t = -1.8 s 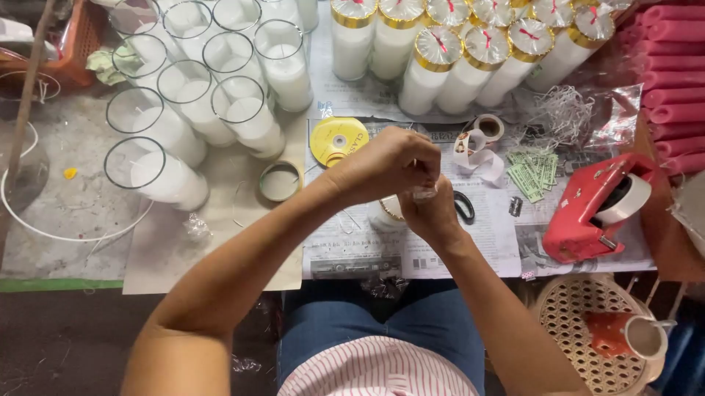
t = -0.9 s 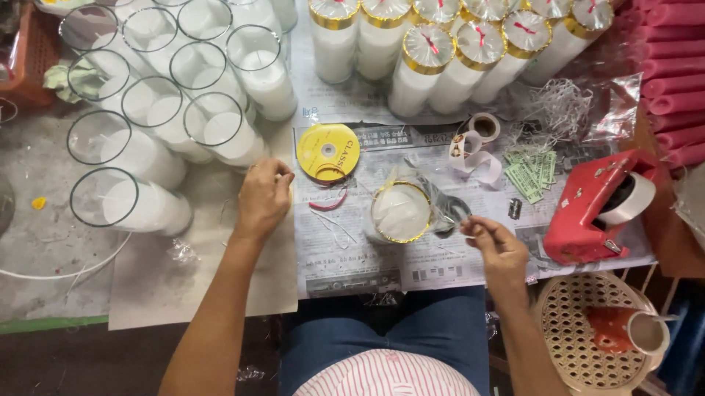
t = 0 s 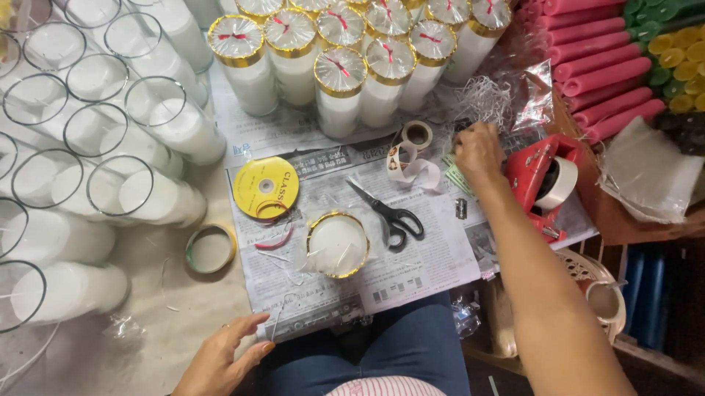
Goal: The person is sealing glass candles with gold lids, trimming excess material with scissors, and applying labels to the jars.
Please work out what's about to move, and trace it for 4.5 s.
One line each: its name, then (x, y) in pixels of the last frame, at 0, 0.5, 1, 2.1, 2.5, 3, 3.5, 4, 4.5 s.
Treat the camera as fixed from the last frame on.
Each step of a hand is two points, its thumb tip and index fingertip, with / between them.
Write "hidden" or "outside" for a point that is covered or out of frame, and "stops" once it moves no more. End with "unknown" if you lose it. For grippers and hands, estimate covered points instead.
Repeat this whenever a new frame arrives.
plastic-wrapped white glass candle with gold rim: (336, 245) (336, 245) (336, 245) (336, 245) (336, 245) (339, 254) (348, 262) (340, 262) (349, 263)
short white string: (463, 128) (524, 55) (499, 94) (361, 311) (361, 295) (346, 218) (355, 196) (351, 197) (356, 232)
left hand: (268, 347)/(268, 318) (267, 341)/(268, 308) (269, 337)/(270, 306) (341, 299)/(351, 301) (344, 304)/(325, 294) (357, 254)/(351, 229) (357, 239)/(360, 245) (366, 252)/(370, 219) (362, 245)/(356, 249)
right hand: (457, 146)/(460, 144) (528, 43)/(525, 38) (509, 84)/(496, 90) (412, 304)/(379, 332) (404, 305)/(394, 325) (345, 268)/(340, 220) (341, 247)/(357, 244) (335, 247)/(333, 240) (360, 248)/(358, 241)

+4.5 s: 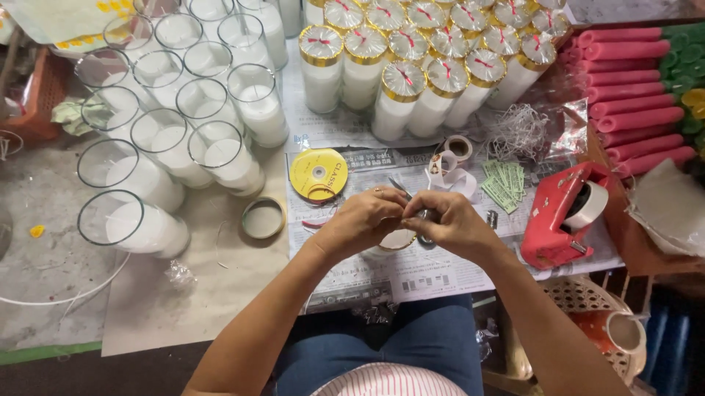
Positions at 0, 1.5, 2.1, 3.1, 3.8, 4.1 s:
plastic-wrapped white glass candle with gold rim: (393, 235) (401, 230) (399, 224) (447, 302) (400, 239) (393, 236)
short white string: (403, 209) (402, 204) (411, 220) (431, 252) (390, 218) (402, 217)
left hand: (406, 221)/(401, 224) (402, 217)/(396, 223) (399, 211)/(399, 219) (451, 295)/(456, 304) (395, 228)/(401, 239) (392, 224)/(404, 229)
right hand: (405, 224)/(404, 217) (404, 207)/(404, 205) (426, 231)/(422, 242) (447, 264)/(428, 248) (413, 210)/(409, 226) (418, 198)/(417, 209)

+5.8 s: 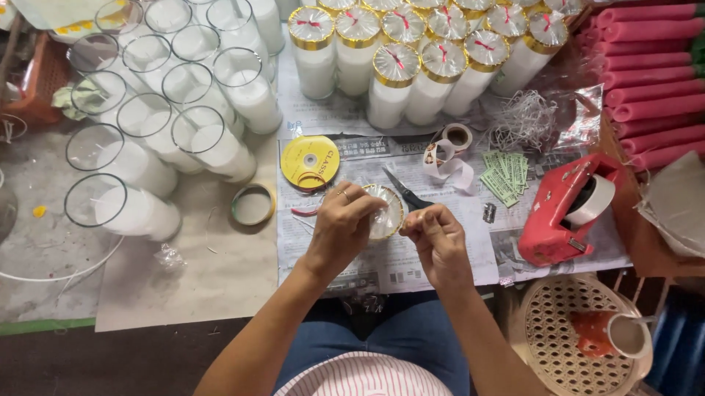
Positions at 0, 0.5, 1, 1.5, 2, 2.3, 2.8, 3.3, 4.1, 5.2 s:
black-handled scissors: (410, 197) (410, 197) (410, 197) (410, 197) (410, 197) (410, 197) (410, 197) (410, 197) (410, 197) (451, 233)
short white string: (394, 220) (391, 217) (381, 225) (359, 211) (361, 191) (363, 191) (354, 192) (367, 194) (373, 194) (383, 185)
left hand: (376, 202)/(384, 210) (376, 198)/(374, 201) (385, 187)/(377, 191) (376, 194)/(359, 193) (354, 196)/(359, 199) (365, 195)/(365, 196) (354, 195)/(355, 193) (347, 210)/(349, 220) (350, 200)/(355, 210) (383, 173)/(380, 177)
right hand: (428, 213)/(420, 222) (429, 221)/(418, 229) (381, 251)/(376, 257) (351, 240)/(352, 244) (356, 179)/(359, 175) (362, 181)/(365, 189) (354, 191)/(365, 191) (389, 169)/(395, 169) (398, 151)/(400, 160) (448, 252)/(457, 223)

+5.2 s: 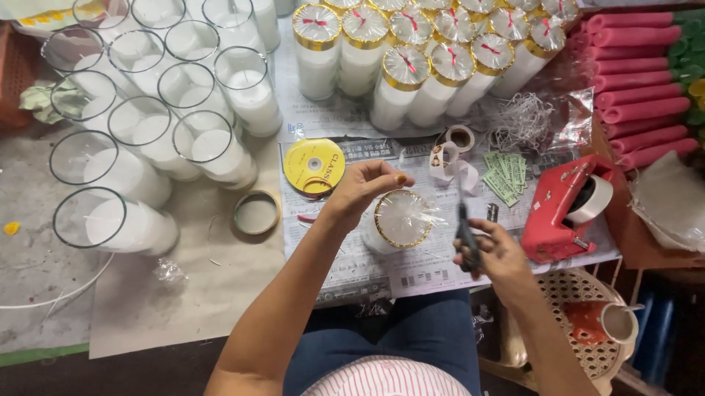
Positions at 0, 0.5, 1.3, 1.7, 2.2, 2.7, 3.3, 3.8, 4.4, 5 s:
black-handled scissors: (466, 235) (429, 280) (453, 231) (442, 231) stops
thin red ribbon: (307, 219) (307, 219) (307, 219) (314, 214) (340, 247) (369, 260) (402, 296) (416, 288) (427, 261) (419, 241)
short white string: (405, 191) (392, 210) hidden hidden hidden hidden hidden hidden hidden hidden
left hand: (406, 179)/(400, 183) (389, 221)/(387, 222) (310, 277)/(308, 264) (307, 219)/(305, 220) (354, 284)/(352, 288) (316, 167)/(313, 172) (316, 170)/(309, 174) (409, 269)/(409, 295) (402, 274)/(406, 269) (403, 235)/(404, 233)
right hand: (466, 255)/(472, 226) (450, 307)/(408, 287) (453, 244)/(455, 217) (445, 235)/(449, 222) (360, 278)/(351, 271) (395, 285)/(384, 283) (457, 327)/(444, 320) (422, 285)/(420, 279) (455, 267)/(418, 251) (433, 242)/(430, 244)

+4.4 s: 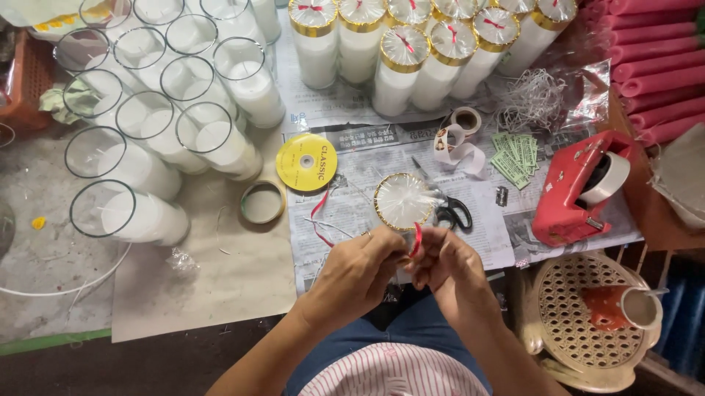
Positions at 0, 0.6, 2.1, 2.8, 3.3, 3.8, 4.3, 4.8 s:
thin red ribbon: (416, 240) (413, 221) (387, 161) (381, 177) (394, 177) (395, 179) (397, 180) (399, 173)
left hand: (398, 256)/(401, 251) (400, 218)/(401, 217) (393, 190)/(384, 185) (392, 202)/(388, 190) (394, 188)/(398, 183) (397, 196)/(402, 189) (401, 188)/(404, 188) (395, 190)/(395, 195)
right hand: (451, 248)/(417, 234) (433, 226)/(431, 228) (404, 190)/(400, 191) (408, 190)/(405, 182) (411, 187)/(407, 184) (413, 188)/(409, 186) (414, 189)/(410, 186) (412, 180)/(408, 175)

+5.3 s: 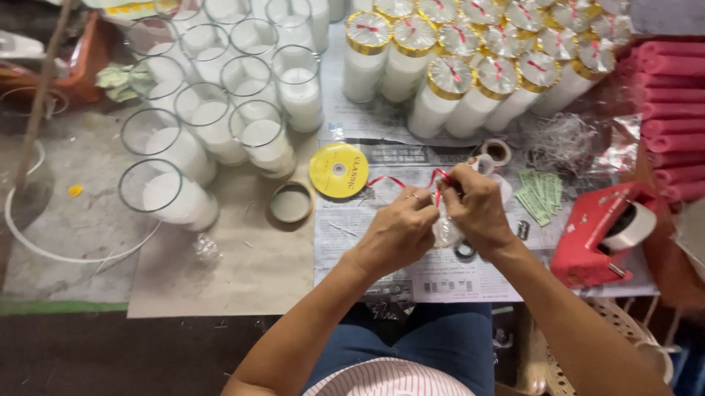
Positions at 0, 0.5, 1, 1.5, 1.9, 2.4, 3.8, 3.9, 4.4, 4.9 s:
plastic-wrapped white glass candle with gold rim: (443, 229) (443, 229) (443, 229) (443, 229) (443, 229) (443, 229) (443, 229) (443, 229) (443, 229) (429, 219)
black-handled scissors: (464, 247) (464, 247) (462, 228) (482, 284) (439, 272) (432, 251) (483, 231) (488, 230) (481, 218) (471, 243)
thin red ribbon: (437, 185) (444, 191) (390, 181) (425, 216) (415, 213) (416, 214) (433, 222) (433, 222) (433, 222) (436, 210)
left hand: (428, 228)/(428, 226) (432, 218)/(426, 223) (452, 245)/(445, 191) (414, 212)/(415, 211) (410, 209)/(399, 215) (410, 208)/(403, 210) (451, 203)/(453, 205) (462, 205)/(464, 206) (404, 231)/(420, 227) (417, 218)/(419, 198)
right hand: (443, 185)/(445, 184) (449, 184)/(451, 182) (466, 242)/(473, 230) (490, 316)/(462, 270) (451, 295)/(420, 270) (434, 276)/(420, 257) (484, 247)/(474, 213) (498, 245)/(482, 212) (495, 235)/(485, 221) (483, 203)/(476, 184)

